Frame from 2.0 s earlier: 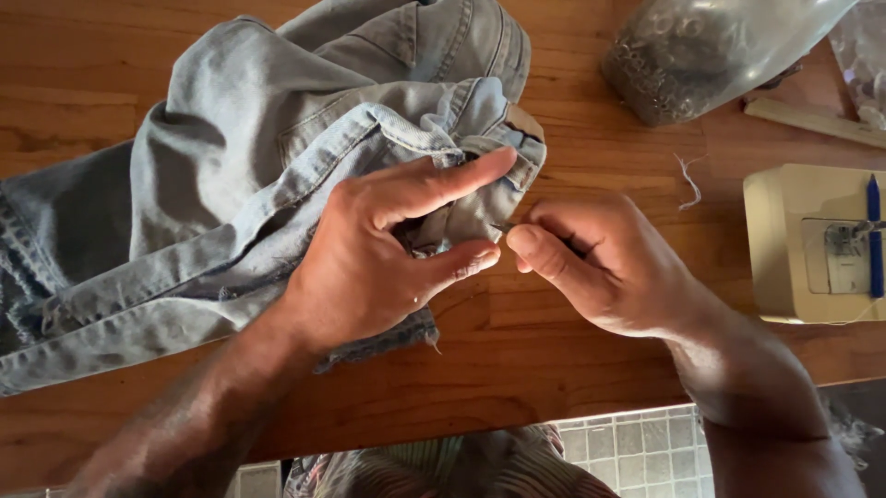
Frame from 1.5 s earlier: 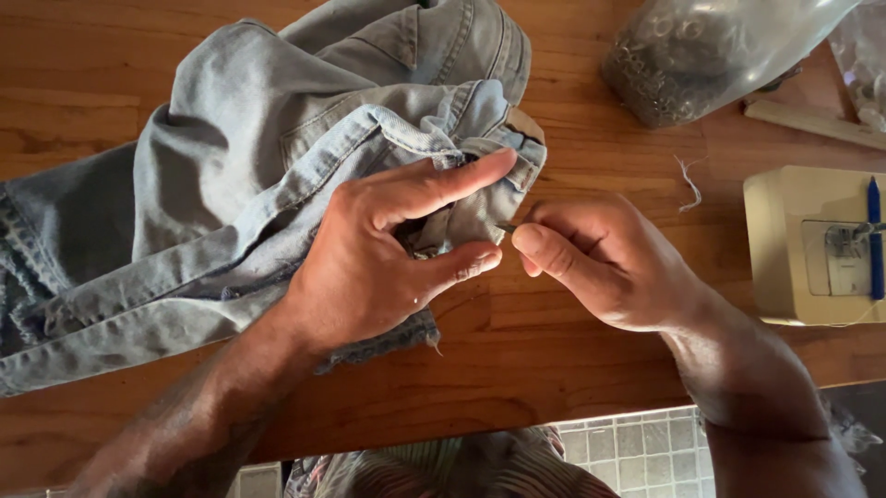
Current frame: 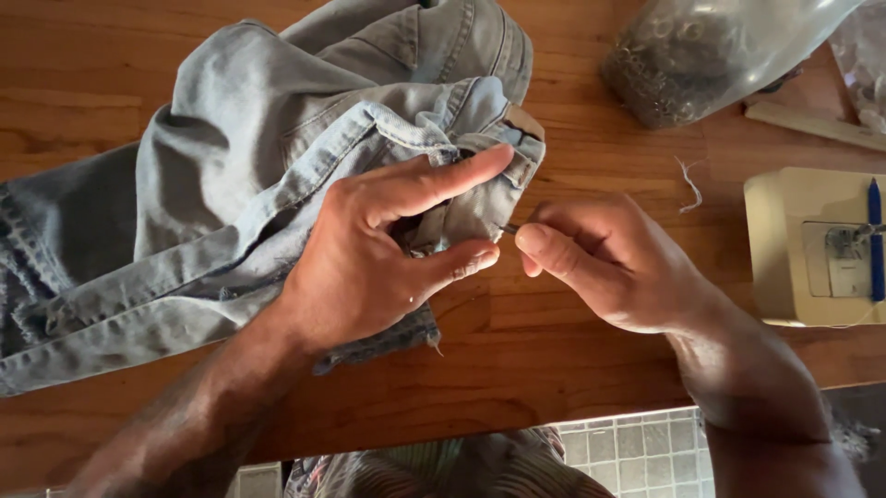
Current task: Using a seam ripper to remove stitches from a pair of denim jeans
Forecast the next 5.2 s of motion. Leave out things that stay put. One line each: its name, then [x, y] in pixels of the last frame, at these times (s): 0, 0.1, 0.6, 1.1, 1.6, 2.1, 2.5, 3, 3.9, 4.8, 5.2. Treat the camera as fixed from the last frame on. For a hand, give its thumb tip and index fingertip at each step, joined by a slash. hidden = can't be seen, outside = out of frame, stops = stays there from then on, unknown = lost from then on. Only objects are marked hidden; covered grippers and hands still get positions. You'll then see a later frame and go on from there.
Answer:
small dark seam ripper (thread snips): [514, 230] [513, 231] [508, 234] [495, 240] [510, 248] [502, 242] [505, 244] [500, 245] [510, 238] [517, 239] [517, 239]
left hand: [496, 251]/[502, 149] [497, 251]/[502, 149] [498, 257]/[505, 158] [506, 265]/[515, 169] [494, 268]/[508, 207] [500, 265]/[510, 188] [500, 271]/[510, 190] [502, 278]/[512, 195] [492, 266]/[504, 181] stops
right hand: [524, 239]/[533, 279] [524, 239]/[535, 280] [518, 241]/[527, 280] [505, 244]/[512, 283] [530, 252]/[543, 272] [516, 254]/[555, 283] [520, 248]/[519, 282] [512, 249]/[508, 284] [527, 246]/[550, 288] [534, 245]/[558, 286] [534, 248]/[561, 290]

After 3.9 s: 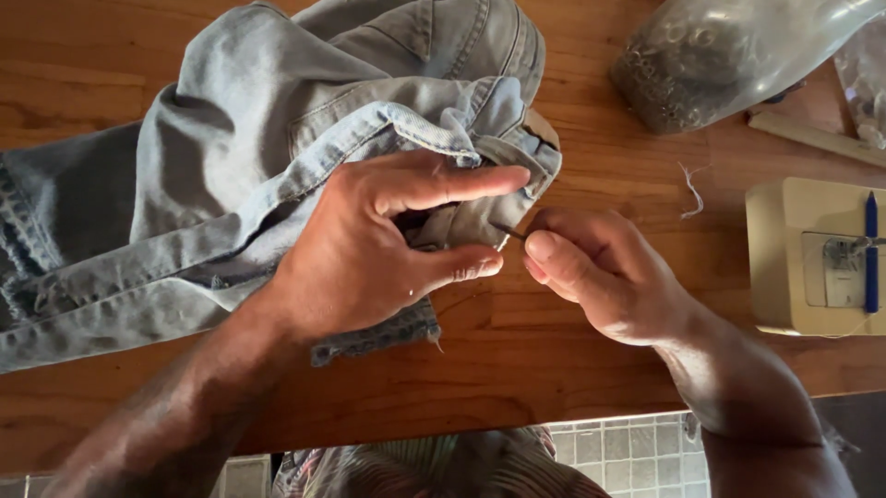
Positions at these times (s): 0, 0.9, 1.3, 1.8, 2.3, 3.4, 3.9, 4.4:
small dark seam ripper (thread snips): [519, 235] [526, 237] [527, 237] [547, 237] [512, 241] [523, 237] stops
right hand: [537, 244]/[557, 287] [544, 244]/[565, 286] [544, 246]/[568, 290] [568, 257]/[569, 250] [529, 249]/[533, 285] [540, 243]/[557, 287] [537, 245]/[572, 285] [546, 248]/[565, 290]

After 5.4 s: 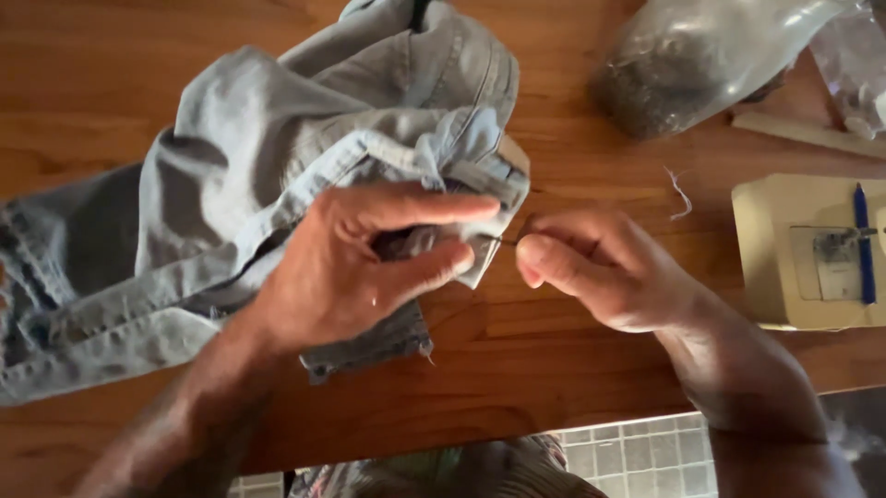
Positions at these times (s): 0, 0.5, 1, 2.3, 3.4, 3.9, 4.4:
light blue denim jeans: [293, 196] [304, 174] [300, 182] [297, 199] [300, 200] [302, 195] [442, 250]
small dark seam ripper (thread snips): [511, 242] [537, 245] [529, 254] [508, 263] [504, 265] [585, 223] [608, 245]
left hand: [471, 258]/[490, 207] [476, 252]/[473, 188] [472, 267]/[486, 222] [487, 284]/[491, 224] [485, 286]/[488, 229] [456, 254]/[467, 180] [499, 195]/[518, 115]
right hand: [530, 252]/[538, 289] [531, 272]/[535, 267] [517, 263]/[537, 233] [529, 246]/[528, 252] [519, 271]/[522, 247] [537, 252]/[553, 194] [556, 269]/[558, 253]

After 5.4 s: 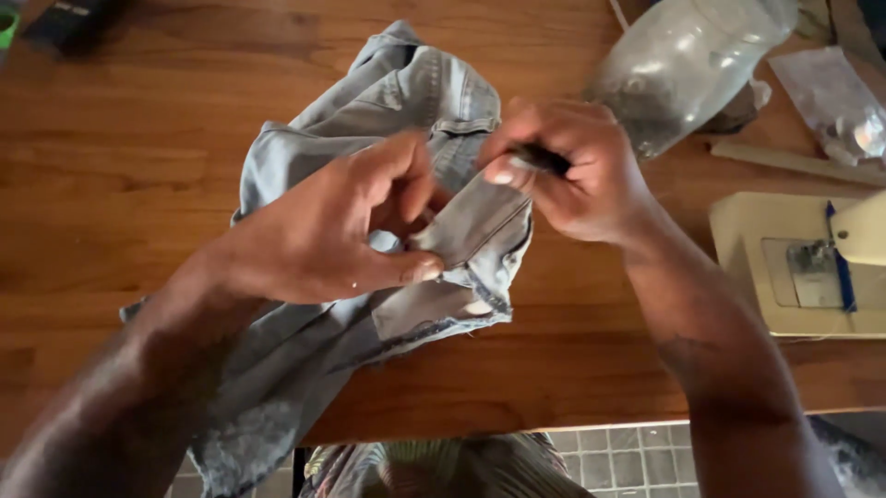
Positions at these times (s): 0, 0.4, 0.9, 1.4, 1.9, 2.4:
light blue denim jeans: [374, 297] [346, 290] [337, 269] [368, 212] [376, 219] [373, 246]
small dark seam ripper (thread snips): [540, 159] [556, 160] [480, 297] [476, 250] [473, 205] [479, 204]
left hand: [433, 264]/[420, 226] [468, 278]/[508, 221] [418, 243]/[477, 169] [433, 175]/[463, 72] [437, 187]/[465, 127] [451, 215]/[490, 124]
right hand: [486, 171]/[488, 165] [522, 131]/[506, 145] [437, 296]/[453, 245] [465, 180]/[477, 141] [492, 206]/[472, 253] [490, 210]/[500, 255]

